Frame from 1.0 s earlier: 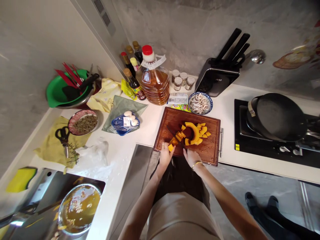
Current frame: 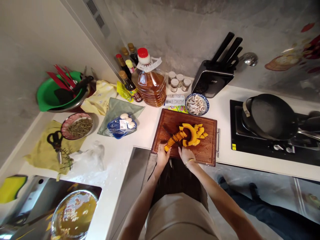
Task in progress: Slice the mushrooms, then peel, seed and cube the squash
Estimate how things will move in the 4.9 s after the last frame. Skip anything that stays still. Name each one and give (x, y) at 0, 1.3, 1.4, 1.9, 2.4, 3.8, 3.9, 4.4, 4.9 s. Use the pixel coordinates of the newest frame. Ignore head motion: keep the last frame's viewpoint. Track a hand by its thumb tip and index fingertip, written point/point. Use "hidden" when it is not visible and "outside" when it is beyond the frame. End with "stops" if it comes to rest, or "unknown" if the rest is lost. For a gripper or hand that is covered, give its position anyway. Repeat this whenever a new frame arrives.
black kitchen knife: (173, 138) (171, 140) (171, 139) (172, 137) (171, 139) (173, 135) (174, 135) (171, 139) (167, 136)
left hand: (170, 147)/(168, 143) (170, 149)/(168, 144) (169, 149)/(167, 144) (167, 144)/(163, 139) (166, 145)/(165, 141) stops
right hand: (180, 148)/(183, 151) (178, 149)/(180, 152) (177, 147)/(179, 150) (180, 150)/(183, 152) (178, 151)/(182, 154) (179, 147)/(180, 148) (180, 147)/(181, 148) (179, 152)/(181, 154) (174, 147)/(176, 151)

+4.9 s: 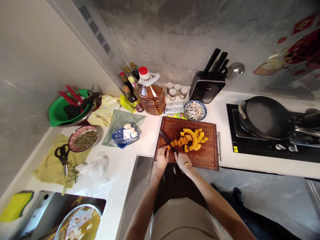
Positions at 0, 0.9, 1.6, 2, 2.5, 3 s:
right hand: (176, 153)/(178, 157) (180, 153)/(181, 158) (181, 157)/(184, 160) (181, 155)/(183, 158) (179, 159)/(182, 161) (178, 159)/(181, 161)

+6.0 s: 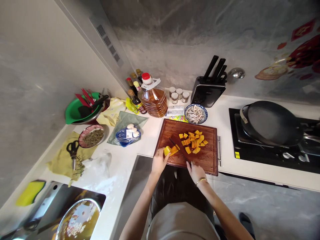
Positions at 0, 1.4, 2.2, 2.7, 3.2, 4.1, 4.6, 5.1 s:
black kitchen knife: (180, 151) (176, 146) (179, 149) (180, 144) (175, 146) (174, 146) (176, 143) (172, 145)
right hand: (188, 162)/(191, 165) (184, 156)/(187, 159) (186, 158)/(189, 162) (188, 156)/(190, 160) (183, 157)/(187, 160) (182, 156)/(185, 161) (184, 155)/(186, 158) (179, 154)/(182, 158)

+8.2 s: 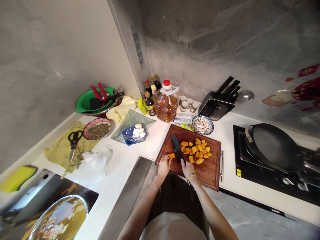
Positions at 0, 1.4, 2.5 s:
black kitchen knife: (178, 148) (188, 153) (218, 151)
left hand: (170, 158)/(170, 155) (182, 151)/(178, 150) (186, 152)/(188, 147)
right hand: (182, 160)/(182, 163) (196, 165)/(199, 165) (216, 164)/(218, 162)

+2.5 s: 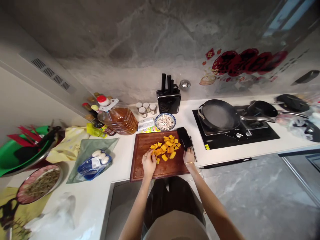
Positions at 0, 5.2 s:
black kitchen knife: (185, 139) (195, 147)
left hand: (154, 155)/(154, 150) (231, 211)/(230, 213)

